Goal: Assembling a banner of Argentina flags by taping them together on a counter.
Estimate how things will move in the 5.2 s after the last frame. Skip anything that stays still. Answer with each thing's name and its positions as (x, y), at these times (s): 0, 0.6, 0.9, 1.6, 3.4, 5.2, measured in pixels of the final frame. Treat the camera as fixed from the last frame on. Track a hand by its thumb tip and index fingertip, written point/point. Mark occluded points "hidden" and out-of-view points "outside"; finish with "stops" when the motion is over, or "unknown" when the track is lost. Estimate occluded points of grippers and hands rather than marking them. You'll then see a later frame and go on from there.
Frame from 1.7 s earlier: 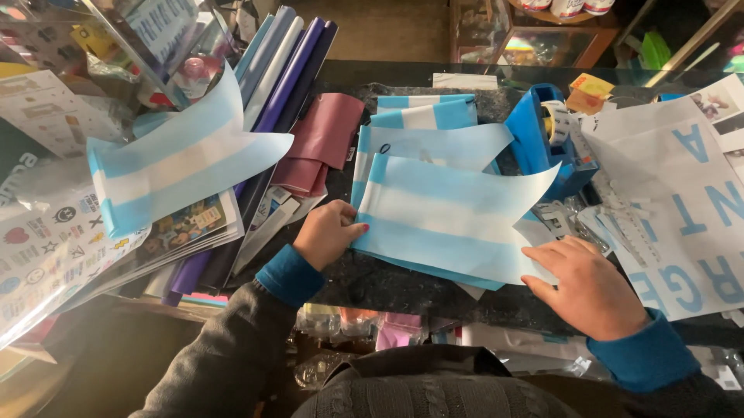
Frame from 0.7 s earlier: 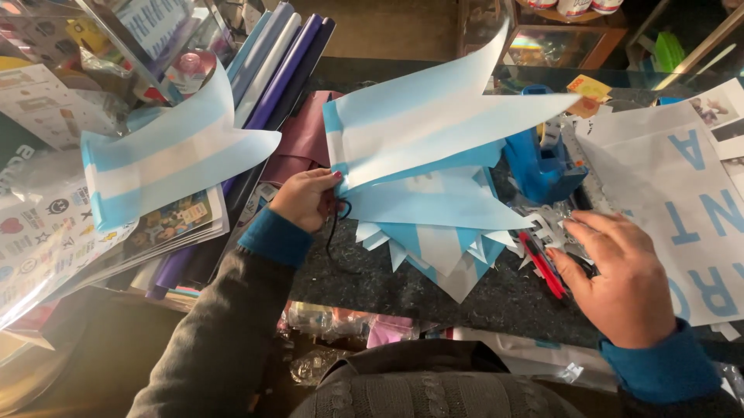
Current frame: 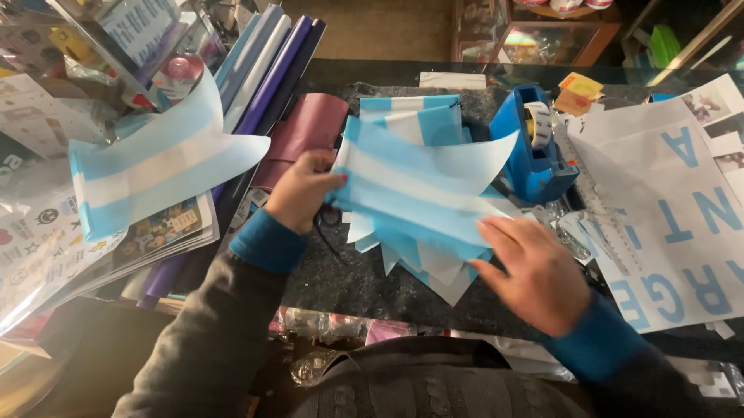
bunch of striped flags on black cord: (418, 188) (406, 115) (395, 94) (437, 46) hidden hidden
striped flag with letter A: hidden (441, 210) (441, 210) (441, 210) (382, 165) (352, 170)
left hand: (343, 174)/(339, 160) (295, 116)/(311, 99) (353, 172)/(332, 137) (403, 172)/(405, 182) (340, 91)/(348, 98) (324, 103)/(326, 101)
right hand: (473, 266)/(480, 223) (455, 79)/(454, 74) (432, 38)/(432, 26) (519, 19)/(518, 8) unknown

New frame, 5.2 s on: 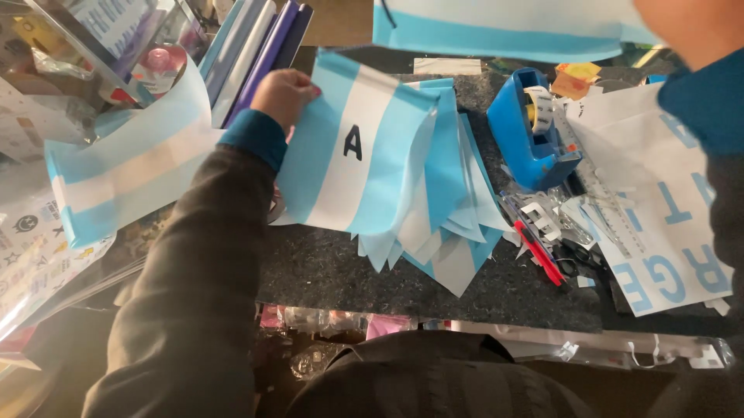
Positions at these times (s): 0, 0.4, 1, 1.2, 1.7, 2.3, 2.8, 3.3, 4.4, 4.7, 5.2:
bunch of striped flags on black cord: hidden (476, 33) (487, 33) (463, 44) (419, 109) (367, 184) (348, 194) (353, 197) (363, 202) (359, 205) (356, 205)
striped flag with letter A: (352, 153) (368, 167) (369, 175) (368, 174) (410, 128) stops
left hand: (319, 86)/(320, 84) (325, 114)/(331, 121) (337, 145)/(330, 144) (335, 145)/(326, 133) (361, 175)/(375, 153) (313, 173)/(321, 161) (295, 159)/(299, 148) (295, 156)/(302, 147) (295, 158)/(308, 154) (308, 166)/(315, 157) (307, 169)/(316, 154)

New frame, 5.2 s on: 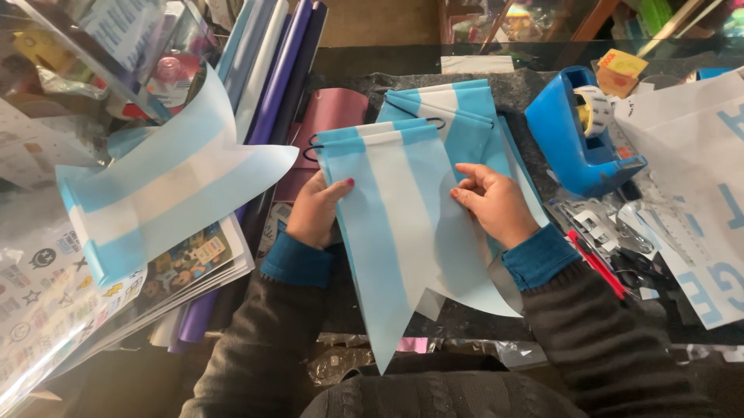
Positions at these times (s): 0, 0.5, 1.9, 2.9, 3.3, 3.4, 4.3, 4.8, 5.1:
bunch of striped flags on black cord: (402, 218) (397, 224) (383, 295) stops
bright blue striped swallowtail flag: (165, 186) (165, 186) (372, 238) (413, 203) (412, 199) (411, 197) (416, 199) stops
left hand: (349, 183)/(356, 166) (345, 179)/(316, 153) (401, 298)/(418, 270) (319, 162)/(317, 156) (321, 161)/(324, 152) (322, 161)/(325, 150) (332, 166)/(331, 151) stops
right hand: (454, 192)/(456, 168) (461, 189)/(462, 167) (474, 202)/(448, 206) (481, 206)/(476, 197) (475, 208)/(474, 198) (478, 210)/(478, 199) (475, 210)/(474, 205) (483, 206)/(482, 202) (482, 208)/(482, 206)

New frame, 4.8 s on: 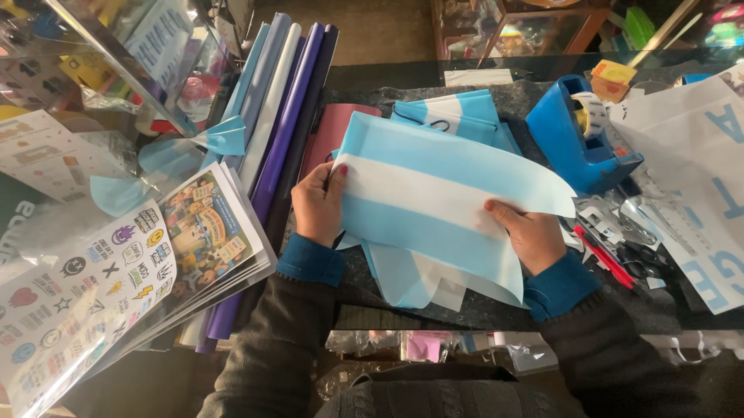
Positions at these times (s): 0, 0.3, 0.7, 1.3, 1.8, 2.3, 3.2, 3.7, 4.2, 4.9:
bright blue striped swallowtail flag: (430, 197) (430, 198) (431, 199) (438, 193) (439, 193) (437, 193) (557, 124) (619, 127) (682, 131) (500, 183)
pale blue striped swallowtail flag: hidden hidden hidden hidden hidden hidden (388, 158) (356, 129) (243, 220) (246, 223)
left hand: (343, 168)/(343, 163) (341, 169)/(342, 160) (341, 170)/(342, 159) (361, 176)/(355, 170) (355, 173)/(354, 174) (356, 174)/(352, 174) (315, 161)/(315, 156) (245, 138)/(247, 131) (191, 160)/(185, 149) (204, 176)/(203, 143)
right hand: (488, 209)/(488, 205) (488, 211)/(488, 209) (489, 209)/(488, 209) (491, 206)/(491, 204) (492, 205)/(492, 206) (493, 204)/(491, 204) (611, 173)/(598, 162) unknown

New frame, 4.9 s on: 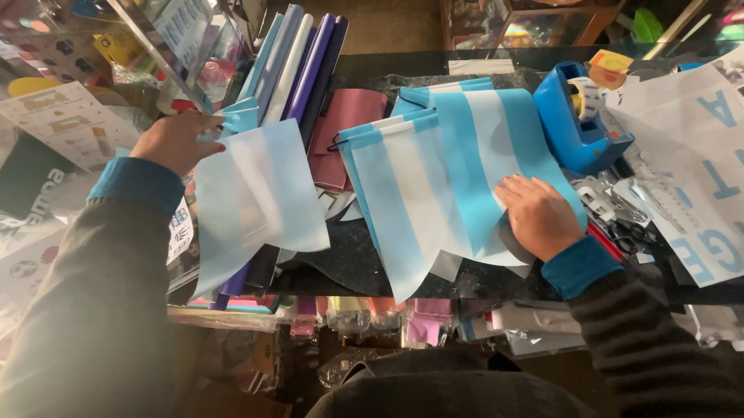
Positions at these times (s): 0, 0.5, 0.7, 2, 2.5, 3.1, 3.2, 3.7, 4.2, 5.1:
pale blue striped swallowtail flag: (258, 197) (260, 192) (260, 192) (260, 192) (260, 192) (247, 192) (251, 196) (403, 158) (473, 169) (447, 172)
stack of sticker sheets: (178, 232) (178, 232) (178, 232) (178, 232) (178, 232) (178, 232) (178, 232) (178, 232) (131, 252) (160, 239)
left hand: (221, 149)/(220, 118) (233, 193)/(228, 153) (324, 285)/(337, 244) (440, 298)/(406, 234) (280, 266)/(264, 224) (291, 253)/(292, 231) (294, 254)/(295, 232) (255, 353)/(270, 315) (241, 266)/(222, 226) (255, 219)/(242, 215)
right hand: (511, 204)/(498, 189) (602, 209)/(595, 188) (635, 206)/(630, 184) (550, 222)/(547, 202) (537, 220)/(538, 202) (359, 195)/(347, 192) (338, 189)/(330, 188) (474, 139)/(472, 139) (530, 148)/(533, 137) (520, 155)/(522, 139)

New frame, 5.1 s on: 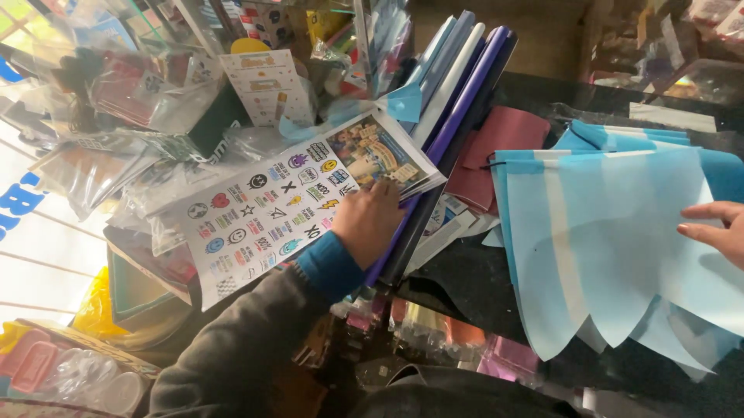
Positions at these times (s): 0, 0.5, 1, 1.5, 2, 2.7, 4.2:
pale blue striped swallowtail flag: (634, 232) (634, 232) (634, 232) (634, 232) (649, 240) (607, 241) (561, 229)
stack of sticker sheets: (296, 203) (318, 168) stops
left hand: (400, 212)/(388, 206) (430, 304)/(436, 248) (438, 308)/(440, 267) (392, 312)/(406, 296) (555, 189)/(550, 151) (543, 189)/(540, 168) (514, 179)/(522, 167)
right hand: (678, 229)/(683, 212) (718, 279)/(738, 255) outside outside outside outside (685, 276)/(690, 247)

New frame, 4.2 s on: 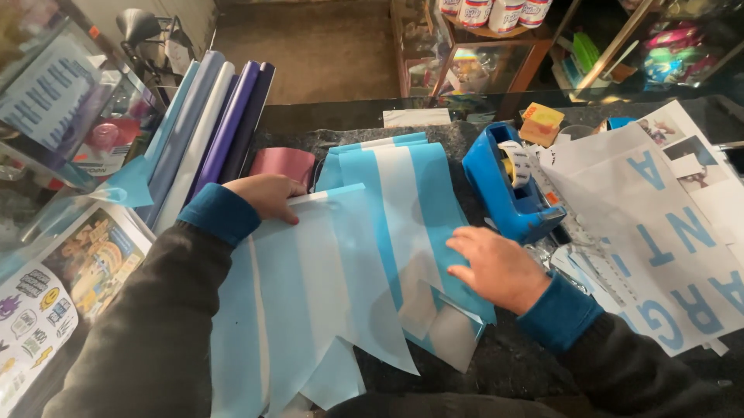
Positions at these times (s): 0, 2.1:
bright blue striped swallowtail flag: (407, 226) (558, 182)
pale blue striped swallowtail flag: (325, 279) (431, 244)
left hand: (294, 222)/(305, 202) (366, 206)/(353, 192)
right hand: (452, 271)/(449, 241) (596, 288)/(597, 272)

